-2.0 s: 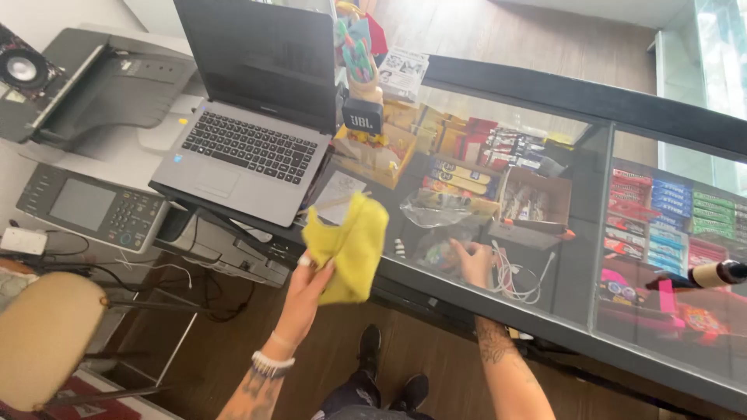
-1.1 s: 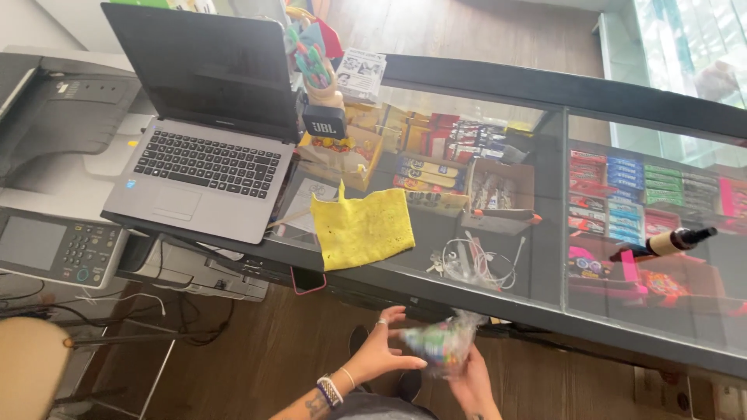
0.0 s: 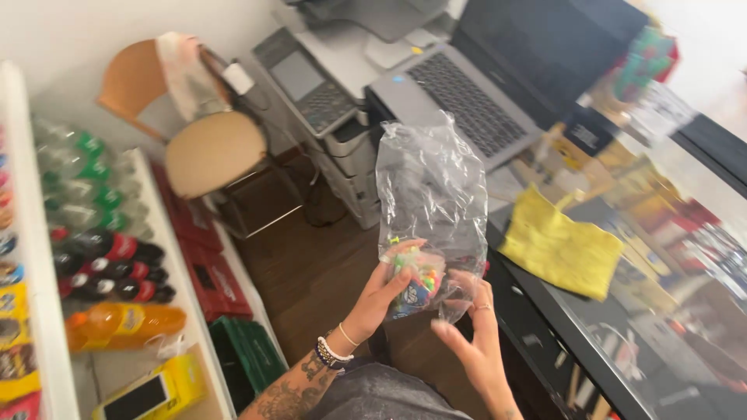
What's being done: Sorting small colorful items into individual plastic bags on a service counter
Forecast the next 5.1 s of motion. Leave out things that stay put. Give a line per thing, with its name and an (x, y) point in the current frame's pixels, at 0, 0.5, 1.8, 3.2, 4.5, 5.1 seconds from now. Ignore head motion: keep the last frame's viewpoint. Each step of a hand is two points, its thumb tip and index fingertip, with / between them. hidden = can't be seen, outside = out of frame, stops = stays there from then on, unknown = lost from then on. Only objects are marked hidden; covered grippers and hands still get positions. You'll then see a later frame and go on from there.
large clear plastic bag: (433, 210) (356, 198) (433, 238) outside outside outside
small packet of colorful pushpins: (414, 281) (344, 274) (401, 382) outside (716, 349) (719, 351)
left hand: (408, 270)/(421, 244) (333, 265)/(346, 237) outside/(310, 403) (693, 353)/(728, 352) (702, 331)/(701, 328) (713, 327)/(703, 327)
right hand: (435, 322)/(449, 275) (394, 302)/(384, 274) (420, 402)/(401, 323) outside (734, 380)/(735, 353) (730, 378)/(728, 348)

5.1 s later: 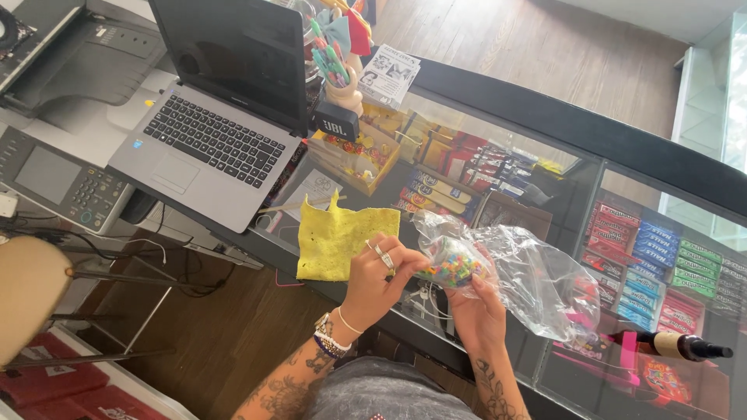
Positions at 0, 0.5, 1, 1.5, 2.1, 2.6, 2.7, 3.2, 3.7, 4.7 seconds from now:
large clear plastic bag: (519, 271) (500, 268) (509, 269) (501, 261) (519, 256) (517, 242) (518, 240) (500, 229) (427, 207) (468, 240)
small packet of colorful pushpins: (453, 265) (454, 262) (458, 258) (463, 264) (462, 284) (450, 309) (449, 309) (453, 308) (452, 272) (525, 297)
left hand: (423, 260)/(422, 262) (423, 259)/(427, 261) (429, 271)/(416, 245) (434, 281)/(439, 269) (428, 255)/(451, 252) (453, 288)/(460, 271) (452, 293)/(451, 278) (459, 299)/(449, 270) (432, 246)/(425, 248) (396, 224)/(369, 175)
right hand: (474, 277)/(477, 247) (451, 290)/(464, 244) (463, 275)/(464, 248) (489, 261)/(467, 239) (501, 255)/(482, 250) (468, 255)/(466, 247) (464, 257)/(462, 252) (473, 256)/(460, 266) (486, 291)/(483, 271) (541, 303)/(526, 288)

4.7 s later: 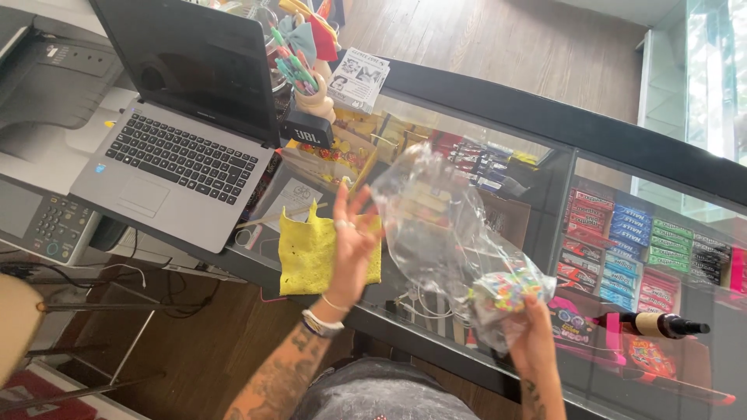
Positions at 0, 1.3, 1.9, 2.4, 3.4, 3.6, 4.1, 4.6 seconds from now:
large clear plastic bag: (449, 239) (451, 285) (435, 289) (435, 288) (450, 284) (450, 285) (452, 284) (467, 270)
small packet of colorful pushpins: (509, 291) (516, 283) (490, 285) (474, 274) (434, 274) (437, 278) (446, 285) (455, 274)
left hand: (373, 234)/(344, 184) (391, 294)/(425, 266) (472, 297)/(479, 287) (484, 282)/(474, 267) (442, 286)/(448, 273) (439, 291)/(442, 266) (448, 278)/(449, 289) (463, 285)/(468, 276)
right hand: (524, 296)/(510, 282) (546, 276)/(527, 271) (515, 277)/(501, 271) (526, 276)/(507, 273) (531, 278)/(523, 261) (542, 271)/(532, 268) (538, 272)/(528, 263) (429, 352)/(443, 349)

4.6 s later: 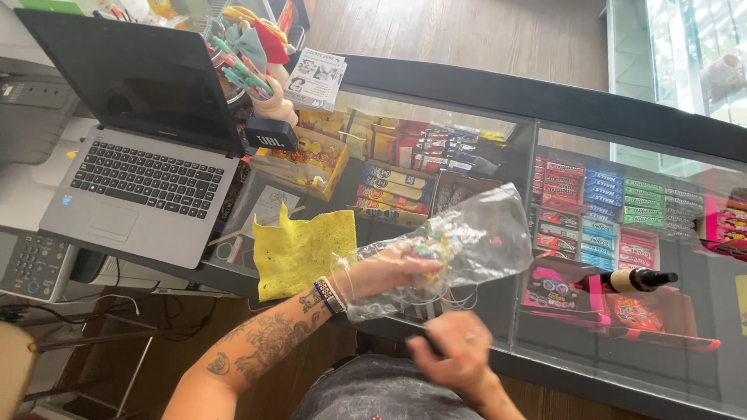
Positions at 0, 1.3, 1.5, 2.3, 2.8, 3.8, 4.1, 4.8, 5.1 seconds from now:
large clear plastic bag: (441, 252) (464, 212) (462, 210) (443, 222) (434, 236) (428, 233) (432, 231) (437, 237) (444, 239)
small packet of colorful pushpins: (431, 258) (454, 220) (456, 216) (458, 210) (481, 206) (476, 212) (477, 211) (478, 209) (484, 217)
left hand: (437, 267)/(445, 258) (464, 237)/(467, 230) (469, 231)/(484, 233) (459, 226)/(469, 217) (475, 230)/(453, 189) (425, 246)/(434, 216) (450, 244)/(449, 222) (463, 271)/(455, 209) (448, 297)/(457, 263)
right hand: (413, 337)/(427, 333) (415, 292)/(425, 309) (405, 295)/(425, 317) (387, 308)/(396, 318) (378, 315)/(387, 322) (471, 227)/(488, 195) (472, 225)/(492, 193) (499, 214)/(511, 188) (506, 223)/(511, 199)

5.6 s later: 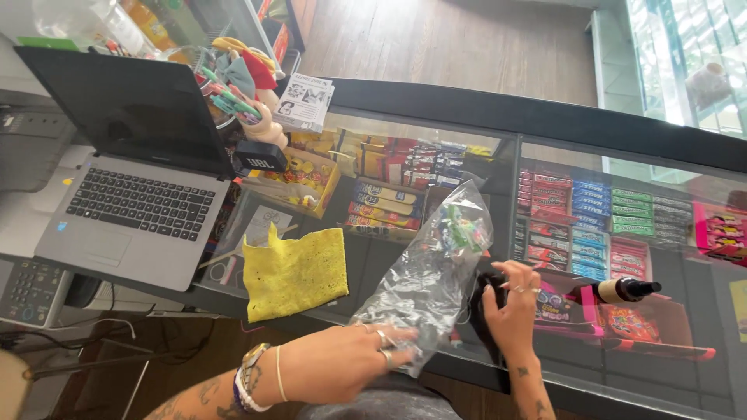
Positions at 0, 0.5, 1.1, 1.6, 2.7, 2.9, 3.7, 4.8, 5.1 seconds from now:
large clear plastic bag: (426, 278) (411, 272) (424, 242) (416, 206) (494, 177) (539, 162) (551, 173) stops
small packet of colorful pushpins: (463, 230) (463, 230) (451, 236) (414, 219) (394, 250) (394, 252) (385, 251) (488, 241) (497, 237)
left hand: (362, 372)/(412, 356) (439, 275)/(437, 231) (463, 259)/(445, 224) (428, 243)/(391, 217) (401, 264)/(386, 239) (399, 265)/(388, 241) (388, 265)/(383, 239) (467, 247)/(466, 241) (479, 245)/(477, 240)
right hand: (492, 288)/(493, 268) (478, 222)/(475, 224) (498, 212)/(494, 218) (467, 197)/(468, 183) (587, 141)/(580, 139) (670, 106)/(663, 103) (621, 194)/(649, 166) (491, 262)/(497, 234) (493, 257)/(499, 235)

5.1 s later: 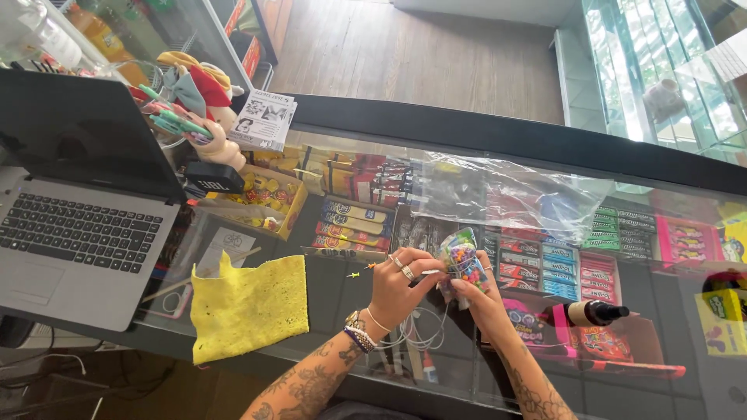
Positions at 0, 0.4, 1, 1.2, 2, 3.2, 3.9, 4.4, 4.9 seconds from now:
small packet of colorful pushpins: (463, 262) (456, 272) (454, 302) (465, 291) (451, 305) (540, 395) (506, 327) (474, 301) (454, 286)
dark spray bottle with cream label: (581, 314) (581, 314) (581, 314) (581, 314) (581, 314) (591, 314) (465, 206) (468, 220) (468, 220)
left hand: (444, 271)/(442, 267) (431, 274)/(418, 276) (433, 274)/(417, 280) (431, 278)/(425, 273) (409, 246)/(434, 217) (601, 360)/(626, 300) (486, 230)/(472, 183) (383, 212)/(386, 227) (405, 221)/(386, 228)
right hand: (461, 282)/(467, 258) (452, 300)/(456, 268) (460, 313)/(445, 284) (475, 295)/(461, 273) (474, 311)/(435, 280) (556, 412)/(508, 362) (515, 359)/(490, 309) (474, 326)/(469, 287) (469, 290)/(459, 283)

